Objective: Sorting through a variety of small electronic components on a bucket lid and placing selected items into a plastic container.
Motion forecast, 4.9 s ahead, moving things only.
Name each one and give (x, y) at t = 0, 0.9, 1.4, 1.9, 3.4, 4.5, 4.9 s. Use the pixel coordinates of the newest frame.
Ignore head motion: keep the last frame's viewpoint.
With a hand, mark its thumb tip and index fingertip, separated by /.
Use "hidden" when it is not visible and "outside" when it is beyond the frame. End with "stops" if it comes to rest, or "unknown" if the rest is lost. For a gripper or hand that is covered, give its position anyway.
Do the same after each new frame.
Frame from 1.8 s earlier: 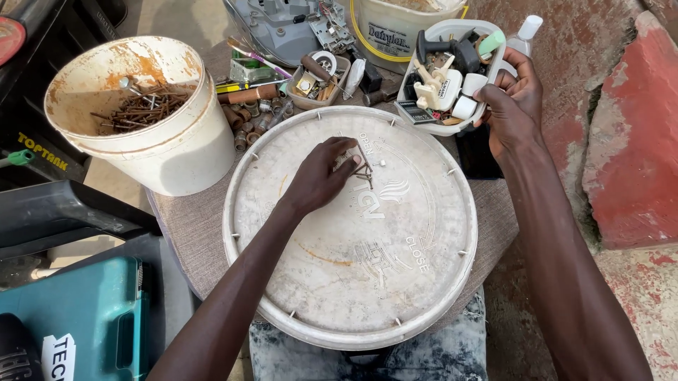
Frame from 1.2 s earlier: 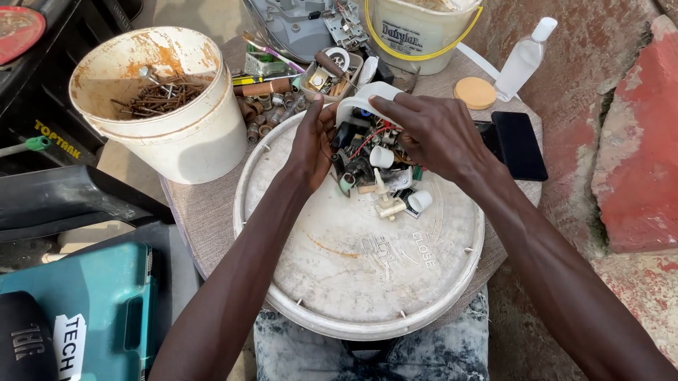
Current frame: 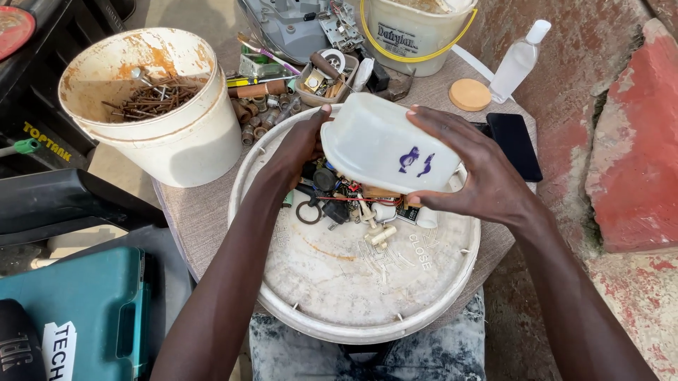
translucent plastic container: (390, 143) (482, 78) (472, 80) (442, 96) stops
pile of small electronic components: (350, 199) (378, 186) (363, 186) stops
brown wooden block: (379, 193) (375, 177) (361, 144) (360, 145) (400, 116) (432, 127) (418, 144)
small yellow component: hidden hidden (395, 152) (395, 152) (395, 152) (392, 122) (369, 107)
left hand: (327, 106)/(349, 125) (382, 192)/(393, 158) (360, 147)/(365, 122) (362, 147)/(366, 128) (348, 130)/(350, 103) (390, 128)/(398, 119) (372, 111)/(371, 105)
right hand: (410, 203)/(411, 115) (547, 87)/(494, 81) (521, 55)/(504, 64) (469, 88)/(478, 107) (410, 109)/(406, 96) (417, 127)/(408, 120) (395, 138)/(396, 129)

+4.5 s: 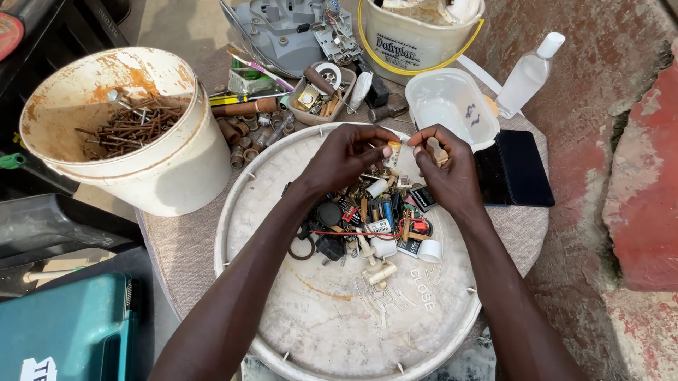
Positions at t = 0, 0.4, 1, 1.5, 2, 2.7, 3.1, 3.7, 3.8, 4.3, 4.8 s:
brown wooden block: (436, 151) (422, 170) (407, 169) stops
small metal connector: hidden hidden (355, 144) (355, 144) (350, 137) (358, 119) (352, 129) (262, 120) (250, 119) hidden hidden
small yellow component: (393, 147) (368, 130) (328, 112) (320, 110) (315, 136) (331, 124) (332, 127) hidden hidden hidden hidden
cream plastic valve: (376, 268) (376, 268) (376, 268) (376, 268) (376, 268) (376, 268) (376, 268) (376, 268) (376, 268) (376, 268) (367, 291)
left hand: (391, 153)/(400, 142) (371, 135)/(370, 127) (321, 119)/(332, 107) (320, 110)/(324, 97) (321, 139)/(318, 128) (331, 129)/(335, 115) (330, 130)/(330, 113) (334, 159)/(324, 160) (330, 158)/(323, 158) (336, 159)/(336, 144) (338, 156)/(347, 144)
right hand: (420, 151)/(410, 143) (396, 164)/(398, 154) (435, 238)/(424, 218) (443, 204)/(429, 200) (354, 147)/(352, 139) (355, 131)/(337, 118) (342, 140)/(340, 138) (249, 133)/(249, 118) (248, 128)/(240, 110) (324, 130)/(309, 120) (387, 264)/(362, 230)

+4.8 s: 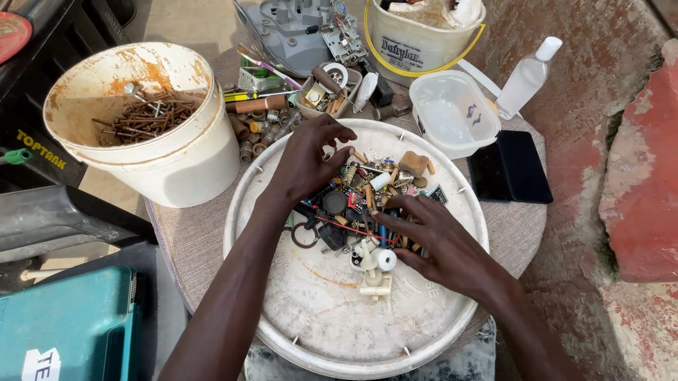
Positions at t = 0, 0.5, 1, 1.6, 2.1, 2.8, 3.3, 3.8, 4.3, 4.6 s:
brown wooden block: (413, 163) (413, 163) (414, 158) (445, 145) (389, 150) (399, 153) (383, 99) (249, 106) (286, 115) (286, 115)
round silver metal fitting: (330, 163) (330, 163) (330, 163) (326, 153) (355, 137) (366, 139) (357, 88) (299, 119) (259, 140) (259, 140)
cream plastic valve: (374, 282) (346, 287) stops
left hand: (347, 150)/(356, 138) (362, 177)/(374, 162) (326, 136)/(336, 128) (328, 160)/(336, 140) (356, 144)/(361, 120) (362, 136)/(364, 135) (346, 145)/(334, 100) (349, 157)/(346, 156) (341, 150)/(348, 145) (344, 154)/(350, 147)
right hand: (395, 253)/(370, 220) (417, 242)/(388, 213) (422, 169)/(408, 146) (453, 123)/(444, 126) (352, 153)/(352, 127) (368, 149)/(358, 149) (348, 93)/(356, 83) (254, 137)/(249, 114) (305, 103)/(280, 81) (390, 184)/(379, 169)

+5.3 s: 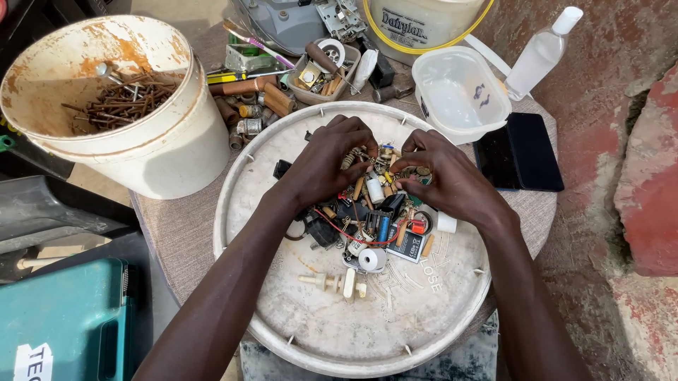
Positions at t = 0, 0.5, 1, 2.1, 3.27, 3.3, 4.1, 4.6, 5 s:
bunch of small brass pieces: hidden hidden hidden hidden (414, 132) (415, 134) (436, 120) (430, 121) (426, 122)
left hand: (373, 168)/(375, 158) (365, 147)/(369, 138) (354, 134)/(364, 129) (362, 139)/(370, 137) (396, 124)/(400, 113) (396, 122)/(400, 110) (383, 163)/(376, 144) (380, 125)/(388, 118) (358, 120)/(367, 116)
right hand: (399, 183)/(391, 175) (396, 185)/(392, 175) (409, 181)/(391, 171) (391, 169)/(382, 170) (405, 119)/(398, 118) (407, 116)/(399, 115) (424, 88)/(425, 119) (385, 121)/(379, 134) (429, 95)/(407, 111)

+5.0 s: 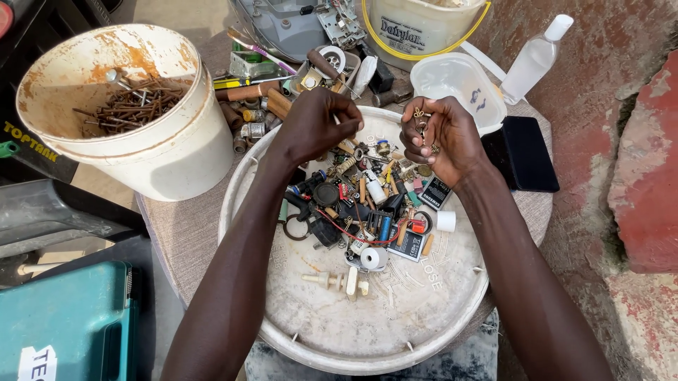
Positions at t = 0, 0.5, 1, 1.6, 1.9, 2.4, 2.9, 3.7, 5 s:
bunch of small brass pieces: (423, 125) (422, 134) (417, 138) (411, 143) (408, 148) (417, 145) (426, 141) (417, 146) (451, 115)
left hand: (357, 123)/(366, 119) (332, 163)/(333, 159) (365, 128)/(366, 124) (336, 162)/(335, 159) (336, 156)/(338, 158) (365, 135)/(367, 135) (350, 136)/(331, 138) (385, 114)/(390, 119) (392, 157)/(407, 141)
right hand: (425, 99)/(404, 114) (407, 106)/(404, 136) (370, 139)/(364, 148) (397, 109)/(394, 142) (391, 121)/(390, 148) (366, 144)/(359, 155) (416, 96)/(418, 131) (391, 122)/(386, 139) (424, 192)/(423, 181)

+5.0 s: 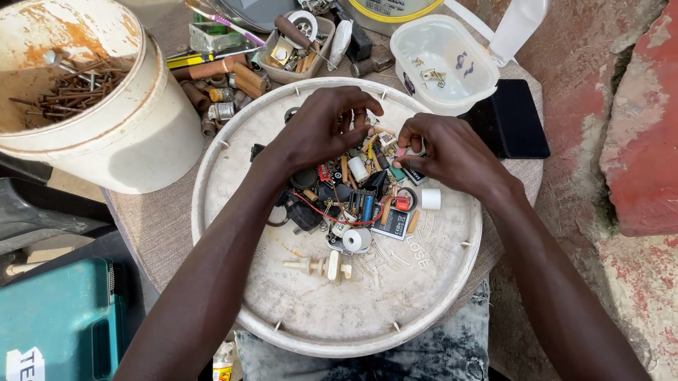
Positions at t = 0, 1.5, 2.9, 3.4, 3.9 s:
left hand: (368, 129)/(383, 110) (345, 168)/(354, 160) (347, 142)/(357, 137) (371, 192)/(372, 179) (380, 169)/(373, 163)
right hand: (406, 165)/(404, 153) (404, 198)/(391, 175) (395, 175)/(392, 177) (392, 193)/(396, 197) (395, 189)/(399, 194)

